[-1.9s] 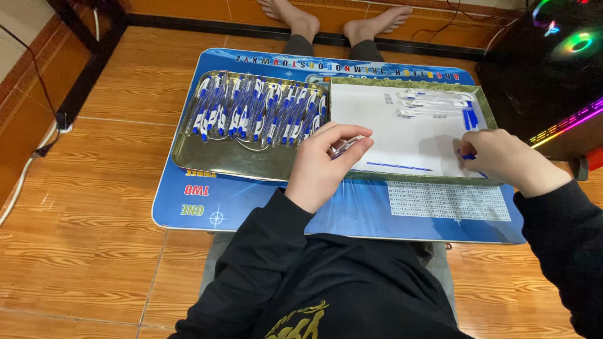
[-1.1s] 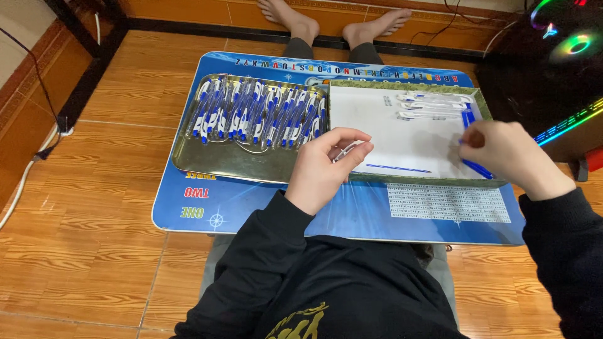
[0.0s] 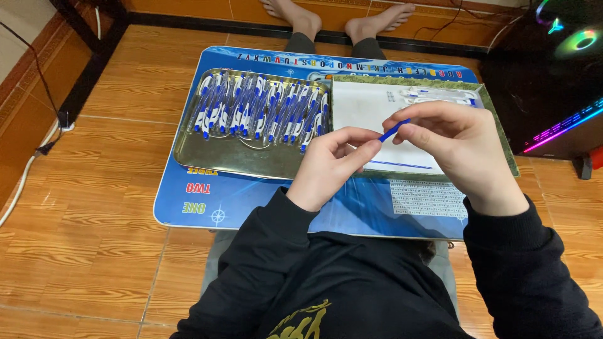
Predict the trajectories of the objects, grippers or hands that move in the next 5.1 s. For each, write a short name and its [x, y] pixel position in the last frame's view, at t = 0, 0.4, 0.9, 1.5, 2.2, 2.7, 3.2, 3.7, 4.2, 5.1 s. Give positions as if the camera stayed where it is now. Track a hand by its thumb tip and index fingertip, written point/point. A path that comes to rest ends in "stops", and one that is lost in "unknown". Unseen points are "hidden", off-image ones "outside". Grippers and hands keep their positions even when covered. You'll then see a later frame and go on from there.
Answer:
clear pen barrel with white clip: [354, 151] [354, 150] [352, 148] [347, 139] [377, 149] [377, 153] [371, 137] [371, 136] [282, 102] [189, 100]
blue pen plunger: [394, 130] [392, 132] [376, 138] [383, 139] [391, 139] [392, 144] [381, 124] [377, 125] [292, 120] [175, 114]
left hand: [377, 147]/[380, 140] [379, 147]/[382, 141] [374, 145]/[378, 139] [362, 132]/[371, 125] [387, 148]/[392, 139] [391, 149]/[397, 141] [380, 134]/[391, 133] [376, 131]/[386, 114] [291, 105]/[289, 90] [185, 103]/[185, 96]
right hand: [399, 130]/[394, 120] [403, 125]/[404, 118] [390, 135]/[377, 143] [389, 126]/[378, 130] unknown

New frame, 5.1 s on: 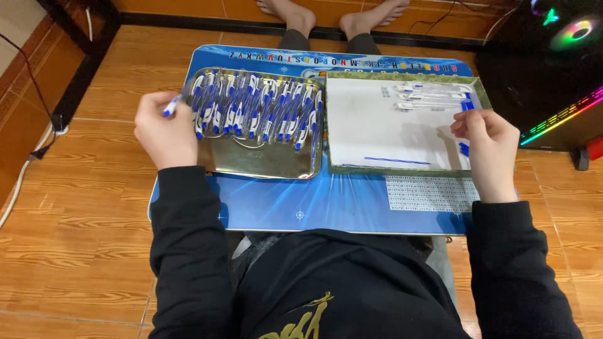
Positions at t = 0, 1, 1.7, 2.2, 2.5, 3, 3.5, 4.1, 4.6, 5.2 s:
clear pen barrel with white clip: [428, 106] [428, 106] [426, 102] [317, 106] [304, 99] [316, 110] [315, 112] [306, 102] [319, 111] [324, 118]
left hand: [177, 102]/[176, 95] [229, 106]/[223, 97] [309, 132]/[317, 125] [330, 119]/[338, 112] [312, 117]/[316, 118] [321, 122]/[326, 126] [320, 124]/[327, 128] [306, 116]/[309, 84] [323, 120]/[333, 89] [328, 124]/[341, 95]
right hand: [472, 114]/[454, 123] [430, 131]/[435, 111] [440, 108]/[447, 119] [351, 136]/[338, 132] [337, 125]/[332, 111] [331, 126]/[328, 111] [327, 118]/[338, 114] [332, 120]/[336, 108] [343, 110]/[337, 91] [348, 110]/[342, 85]

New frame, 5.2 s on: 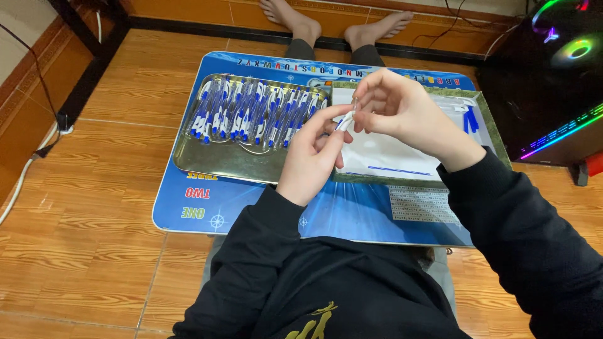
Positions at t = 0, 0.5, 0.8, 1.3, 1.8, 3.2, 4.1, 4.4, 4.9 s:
left hand: [338, 133]/[352, 105] [339, 135]/[355, 111] [340, 136]/[359, 110] [339, 134]/[357, 108] [338, 132]/[352, 106] [350, 134]/[346, 120] [344, 129]/[348, 124] stops
right hand: [358, 120]/[353, 96] [360, 119]/[354, 96] [362, 119]/[356, 98] [364, 114]/[357, 99] [362, 111]/[356, 106] [356, 127]/[349, 121] stops

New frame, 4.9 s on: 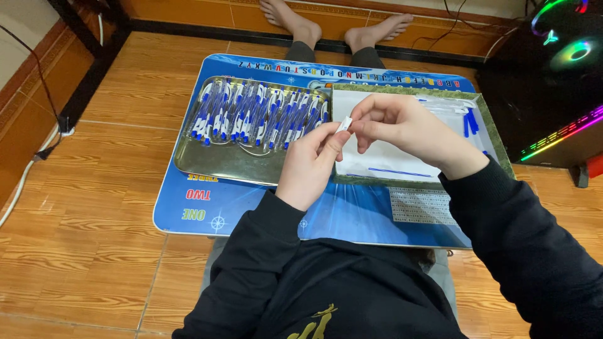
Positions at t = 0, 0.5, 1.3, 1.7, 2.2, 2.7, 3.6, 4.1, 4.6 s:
clear pen barrel with white clip: [341, 130] [342, 132] [342, 132] [341, 133] [341, 129] [353, 137] [335, 140] [335, 147] [337, 148]
thin blue ink refill: [400, 172] [400, 172] [400, 172] [400, 172] [400, 172] [400, 172] [371, 144] [393, 122] [404, 106]
left hand: [346, 132]/[350, 129] [348, 133]/[353, 138] [347, 134]/[354, 145] [345, 133]/[348, 154] [346, 132]/[353, 139] [357, 140]/[366, 147] [347, 137]/[354, 133] [351, 142]/[353, 146] [355, 139]/[359, 143]
right hand: [358, 127]/[348, 123] [355, 129]/[346, 127] [354, 131]/[343, 132] [352, 132]/[341, 131] [377, 136]/[375, 133] [415, 177]/[414, 175] [384, 147]/[376, 147] [403, 121]/[396, 131] [390, 110]/[386, 118]

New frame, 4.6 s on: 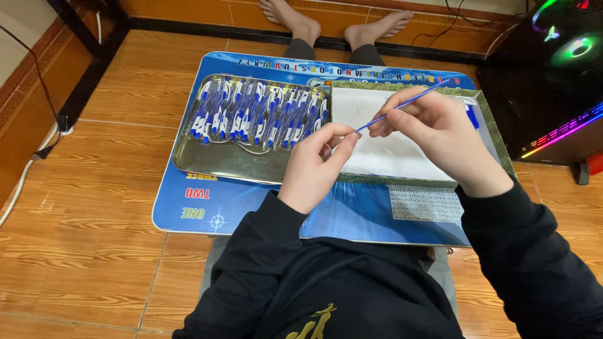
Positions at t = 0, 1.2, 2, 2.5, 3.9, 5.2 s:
clear pen barrel with white clip: [335, 147] hidden hidden hidden [355, 159] [309, 138]
blue pen plunger: hidden [469, 160] [467, 162] [438, 143] [383, 145] hidden
left hand: [353, 138]/[357, 142] [351, 131]/[364, 134] [355, 136]/[365, 138] [363, 141]/[370, 143] [377, 149]/[384, 148] [312, 111]/[321, 94]
right hand: [389, 109]/[384, 117] [468, 166]/[462, 168] [470, 171]/[466, 167] [440, 143]/[444, 138] [387, 148]/[386, 142] [385, 146]/[379, 146]

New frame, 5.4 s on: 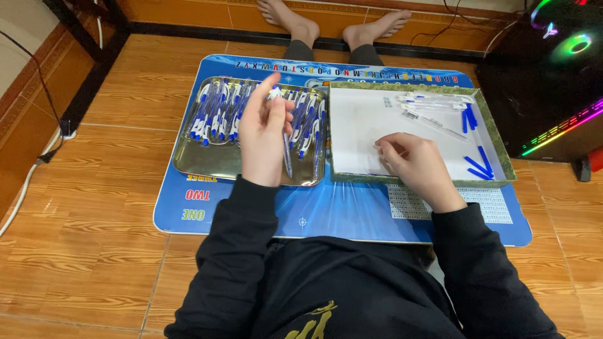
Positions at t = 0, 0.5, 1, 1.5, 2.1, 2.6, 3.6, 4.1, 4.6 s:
clear pen barrel with white clip: [284, 137] [229, 106] [190, 102] [218, 113] hidden hidden hidden hidden hidden
clear pen barrel with white clip: [435, 124] [435, 124] [435, 124] [435, 124] [430, 119] [441, 103] [331, 129] [343, 139] [346, 145]
left hand: [282, 101]/[283, 78] [221, 73]/[227, 72] [189, 89]/[185, 91] [228, 112]/[223, 109] [323, 141]/[327, 139] [321, 138]/[326, 137] [353, 124]/[346, 123] [354, 134]/[355, 133] [361, 141]/[365, 136]
right hand: [383, 144]/[378, 145] [384, 145]/[378, 146] [383, 145]/[377, 146] [381, 146]/[375, 147] [432, 121]/[433, 112] [440, 109]/[440, 108] [417, 146]/[420, 153] [425, 151]/[419, 143] [422, 150]/[411, 139]

